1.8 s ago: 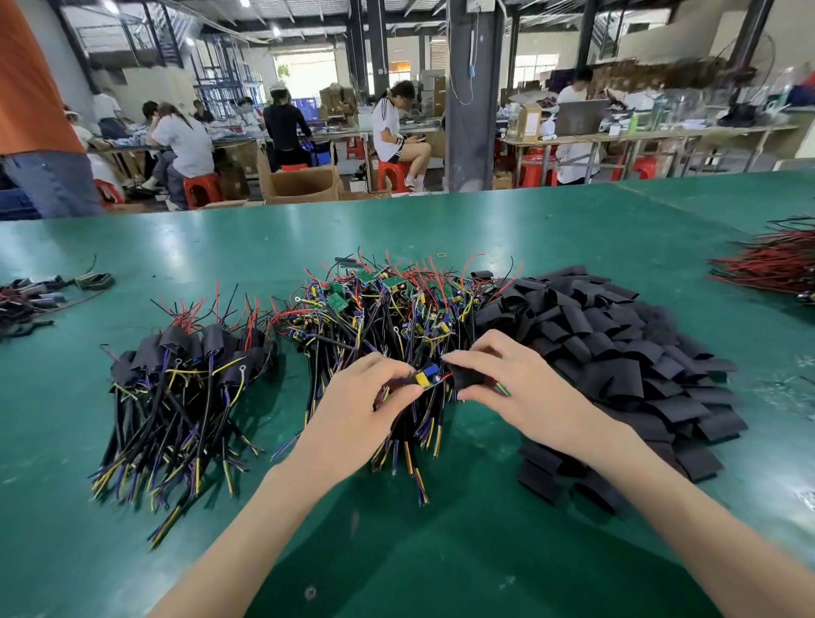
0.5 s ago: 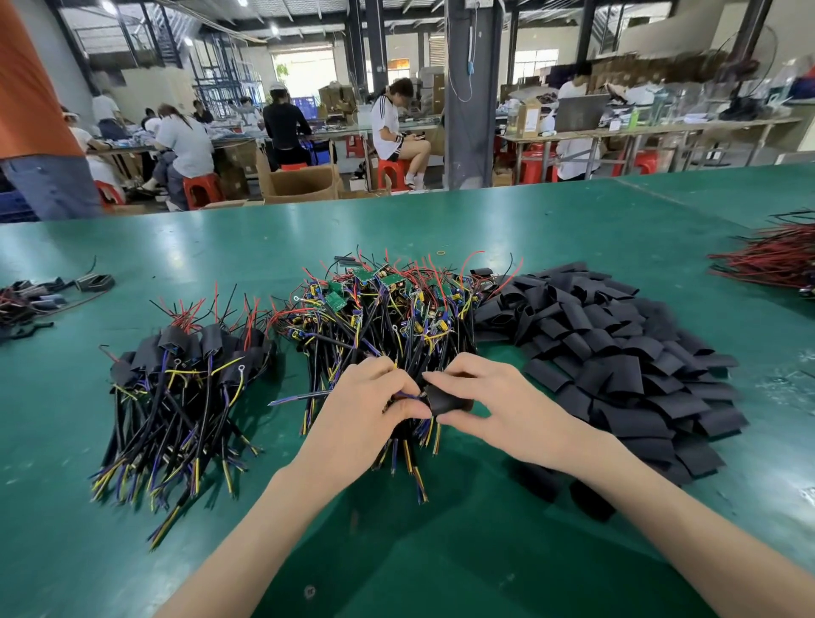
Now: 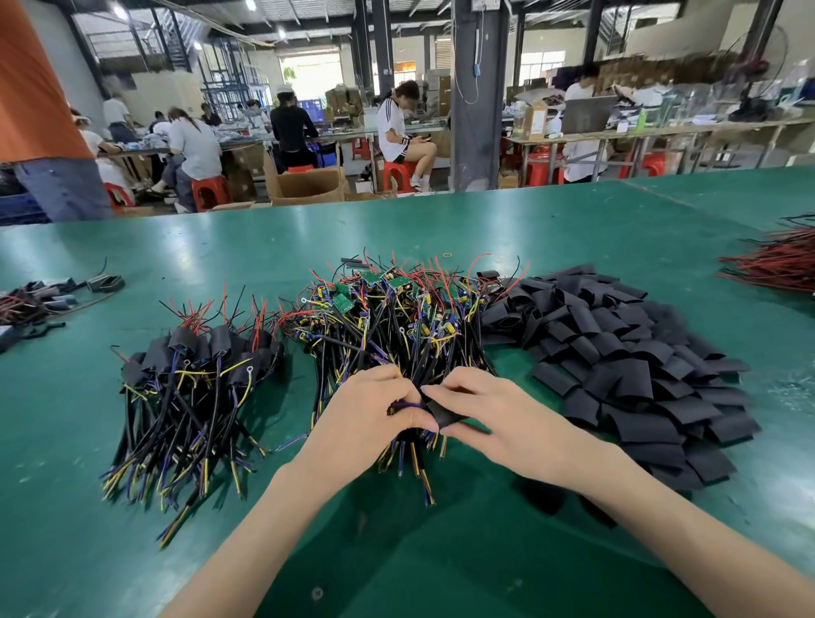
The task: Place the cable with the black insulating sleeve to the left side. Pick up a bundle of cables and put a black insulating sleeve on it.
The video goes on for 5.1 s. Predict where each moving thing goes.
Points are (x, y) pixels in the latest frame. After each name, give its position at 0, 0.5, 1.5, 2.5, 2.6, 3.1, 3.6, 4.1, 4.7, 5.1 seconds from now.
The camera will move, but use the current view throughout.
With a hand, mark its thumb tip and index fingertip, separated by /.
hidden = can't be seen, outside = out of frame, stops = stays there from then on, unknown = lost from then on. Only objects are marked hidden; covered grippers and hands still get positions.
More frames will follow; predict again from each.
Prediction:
cable bundle with small circuit board: (400, 406) (202, 386) hidden hidden hidden hidden hidden hidden hidden hidden
cable bundle with small circuit board: hidden hidden (343, 287) (348, 293) (336, 286) (346, 293) (355, 361) (363, 372) (374, 371) (407, 381)
black insulating sleeve: hidden hidden hidden (541, 361) (542, 361) (527, 347) (506, 343) (508, 336) (467, 365) (455, 379)
left hand: (435, 417)/(416, 413) (227, 352)/(218, 360) (333, 279)/(322, 258) (353, 265)/(350, 266) (342, 258)/(338, 256) (385, 293)/(382, 273) (373, 368)/(384, 335) (377, 382)/(392, 351) (400, 380)/(402, 339) (417, 387)/(423, 365)
right hand: (439, 423)/(419, 383) (492, 377)/(507, 309) (530, 365)/(551, 350) (526, 368)/(548, 349) (526, 368)/(548, 349) (508, 351)/(524, 328) (510, 368)/(499, 343) (517, 353)/(499, 325) (466, 387)/(456, 351) (442, 392)/(439, 346)

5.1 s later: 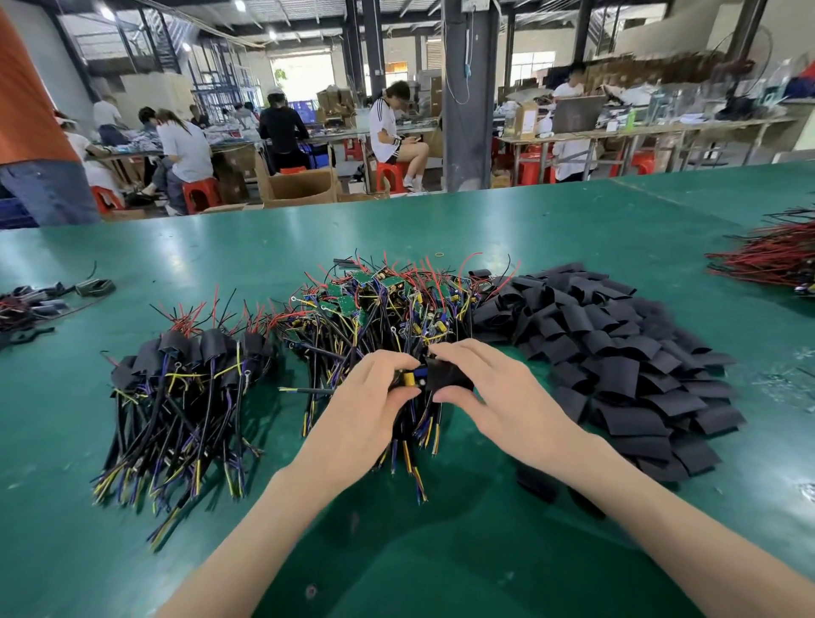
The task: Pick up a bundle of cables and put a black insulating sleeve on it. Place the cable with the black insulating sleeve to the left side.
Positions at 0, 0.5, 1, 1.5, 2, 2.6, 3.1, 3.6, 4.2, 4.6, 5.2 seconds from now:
cable bundle with small circuit board: (399, 380) (397, 383) (398, 386) (399, 389) (395, 389) (198, 386) hidden hidden hidden hidden hidden
cable bundle with small circuit board: hidden hidden hidden hidden hidden hidden (309, 325) (304, 301) (301, 171) (331, 329) (349, 364)
left hand: (408, 386)/(414, 363) (411, 390)/(420, 342) (416, 390)/(409, 338) (412, 391)/(408, 350) (415, 389)/(407, 352) (209, 371)/(215, 343) (294, 333)/(281, 331) (296, 282)/(293, 281) (296, 139)/(310, 116) (382, 313)/(382, 300) (379, 355)/(394, 336)
right hand: (433, 390)/(430, 344) (434, 393)/(430, 358) (432, 399)/(430, 370) (442, 398)/(437, 375) (433, 402)/(429, 365) (480, 354)/(484, 317) (507, 341)/(531, 312) (516, 340)/(539, 316) (515, 374)/(516, 368) (524, 426)/(512, 386) (503, 425)/(496, 396)

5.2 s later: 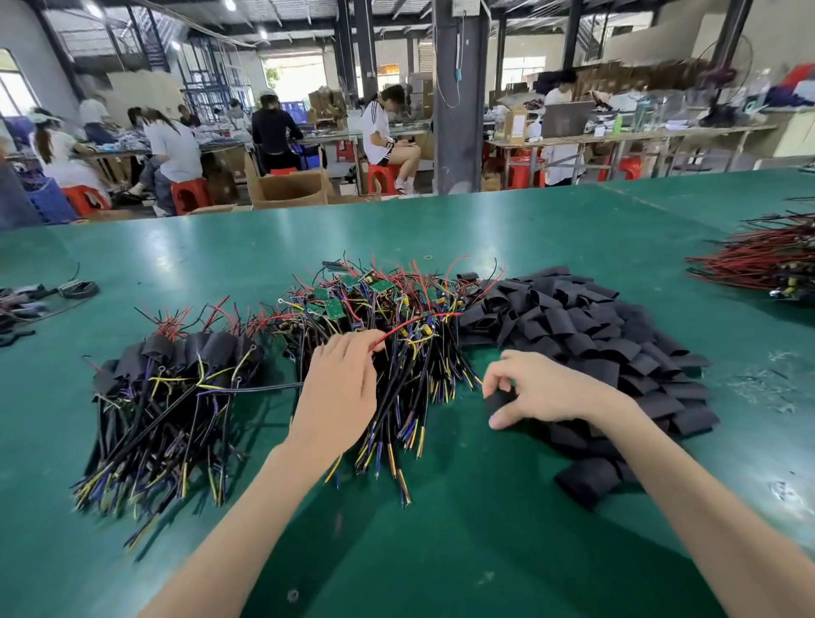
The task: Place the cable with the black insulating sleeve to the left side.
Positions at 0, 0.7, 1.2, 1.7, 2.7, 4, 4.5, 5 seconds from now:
cable bundle with small circuit board: (334, 367) (339, 374) (343, 375) (350, 379) (396, 397) (398, 391) stops
black insulating sleeve: (500, 404) (499, 346) (483, 350) (480, 353) (447, 380) (448, 383) stops
left hand: (364, 358)/(379, 339) (378, 361)/(384, 358) (381, 360)/(385, 359) (388, 361)/(393, 360) (433, 406)/(423, 369) (422, 398)/(419, 375) (418, 390)/(421, 372) (414, 393)/(413, 367)
right hand: (487, 427)/(480, 398) (486, 351)/(477, 332) (471, 360)/(460, 329) (463, 373)/(461, 317) (439, 391)/(430, 368) (434, 394)/(423, 365) (436, 397)/(427, 368) (430, 398)/(419, 371)

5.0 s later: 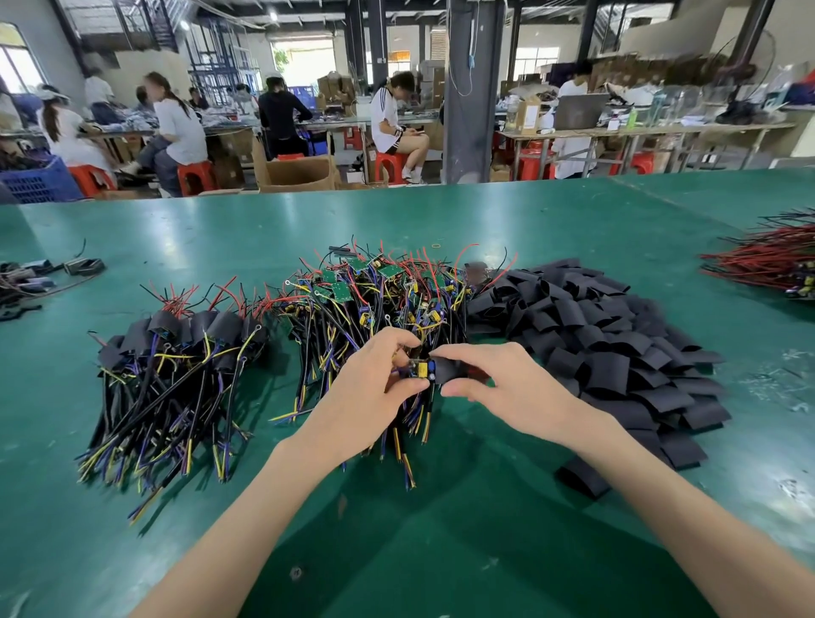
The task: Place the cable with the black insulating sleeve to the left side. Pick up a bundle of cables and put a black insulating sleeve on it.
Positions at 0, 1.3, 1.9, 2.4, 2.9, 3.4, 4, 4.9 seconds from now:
cable bundle with small circuit board: (405, 371) (404, 374) (400, 375) (392, 366) (185, 377) hidden hidden hidden
black insulating sleeve: (450, 370) (448, 371) (443, 374) (436, 359) hidden hidden hidden hidden
cable bundle with small circuit board: hidden hidden hidden hidden hidden (378, 285) (387, 237) (313, 323)
black insulating sleeve: hidden hidden hidden hidden hidden (535, 341) (535, 325) (513, 327)
left hand: (421, 378)/(421, 351) (424, 380)/(416, 382) (423, 377)/(423, 383) (412, 363)/(413, 366) (206, 343)/(191, 340) (398, 248)/(381, 251) (392, 205)/(398, 188) (342, 306)/(341, 308)
right hand: (437, 384)/(427, 356) (436, 382)/(425, 353) (435, 388)/(421, 345) (438, 375)/(428, 322) (513, 349)/(524, 304) (537, 356)/(532, 329) (537, 332)/(527, 307) (499, 337)/(502, 307)

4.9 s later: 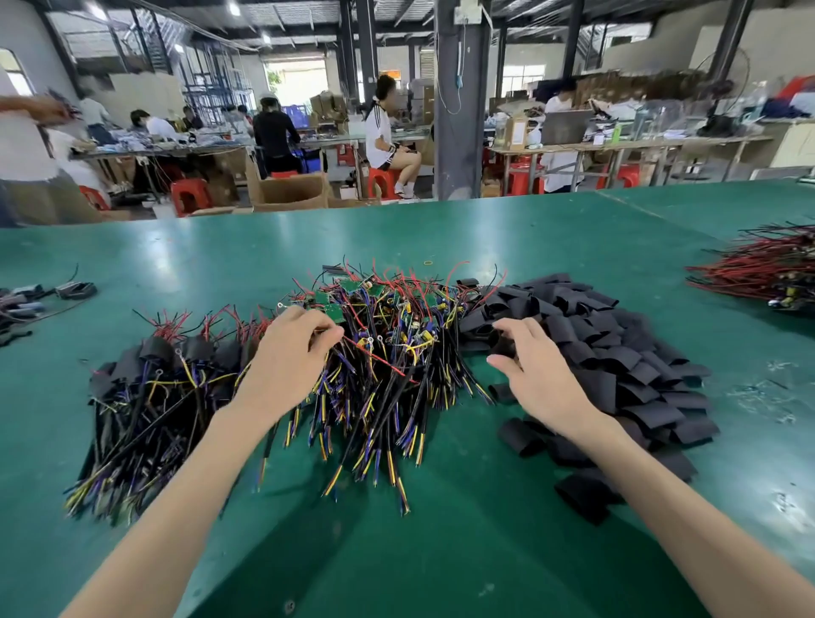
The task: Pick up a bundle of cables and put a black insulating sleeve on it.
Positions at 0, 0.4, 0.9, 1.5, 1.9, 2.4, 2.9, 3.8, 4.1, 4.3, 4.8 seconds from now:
cable bundle with small circuit board: (306, 347) (295, 345) (305, 350) (323, 357) (341, 363) (382, 394) (378, 397) (373, 397) (372, 393) (372, 393) (377, 399)
black insulating sleeve: (504, 345) (483, 354) (461, 361) (469, 350) (468, 357) (435, 379) (431, 384) (421, 387) stops
left hand: (335, 328)/(334, 331) (302, 315)/(309, 323) (317, 320)/(325, 325) (340, 342)/(340, 344) (363, 349)/(354, 350) (413, 402)/(405, 374) (401, 381)/(403, 380) (399, 372)/(391, 379) (392, 362)/(388, 379) (393, 365)/(388, 376) (406, 374)/(396, 378)
right hand: (491, 355)/(493, 326) (471, 368)/(469, 338) (445, 379)/(445, 346) (453, 366)/(454, 335) (455, 376)/(452, 341) (429, 401)/(425, 368) (427, 398)/(414, 364) (421, 402)/(414, 370) (428, 402)/(415, 369) (420, 399)/(411, 366) (419, 401)/(409, 367)

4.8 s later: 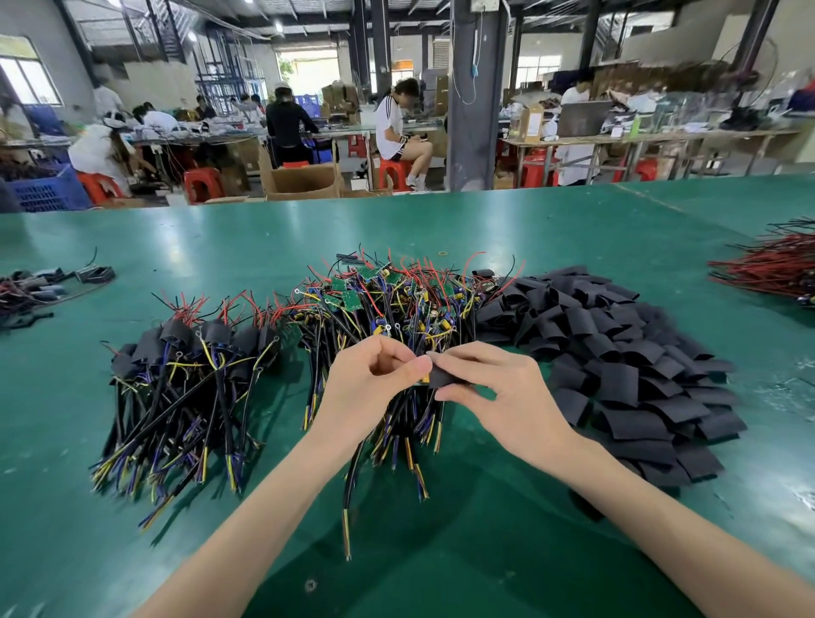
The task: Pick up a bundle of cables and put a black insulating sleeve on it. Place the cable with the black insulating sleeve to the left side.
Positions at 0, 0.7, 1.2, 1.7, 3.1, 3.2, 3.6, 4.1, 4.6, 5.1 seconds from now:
cable bundle with small circuit board: (396, 385) (398, 383) (284, 316) (178, 368) hidden hidden hidden hidden hidden hidden
black insulating sleeve: (443, 372) (448, 365) (317, 279) hidden hidden hidden hidden hidden hidden hidden
cable bundle with small circuit board: hidden hidden hidden hidden (386, 227) (380, 211) (364, 193) (353, 183) (322, 190) (361, 354)
black insulating sleeve: hidden hidden hidden hidden (522, 382) (522, 382) (518, 381) (517, 378) (529, 374) (506, 341)
left hand: (425, 360)/(416, 364) (424, 368)/(426, 366) (301, 294)/(290, 283) (191, 350)/(181, 342) (387, 188)/(365, 172) (383, 181)/(354, 160) (372, 149)/(379, 141) (352, 152)/(347, 143) (326, 181)/(364, 139) (396, 341)/(396, 340)
right hand: (438, 387)/(428, 353) (437, 382)/(444, 351) (464, 354)/(490, 293) (514, 354)/(524, 322) (546, 360)/(519, 348) (526, 382)/(505, 364) (508, 385)/(505, 362) (516, 380)/(507, 361) (534, 372)/(514, 354) (509, 354)/(495, 325)

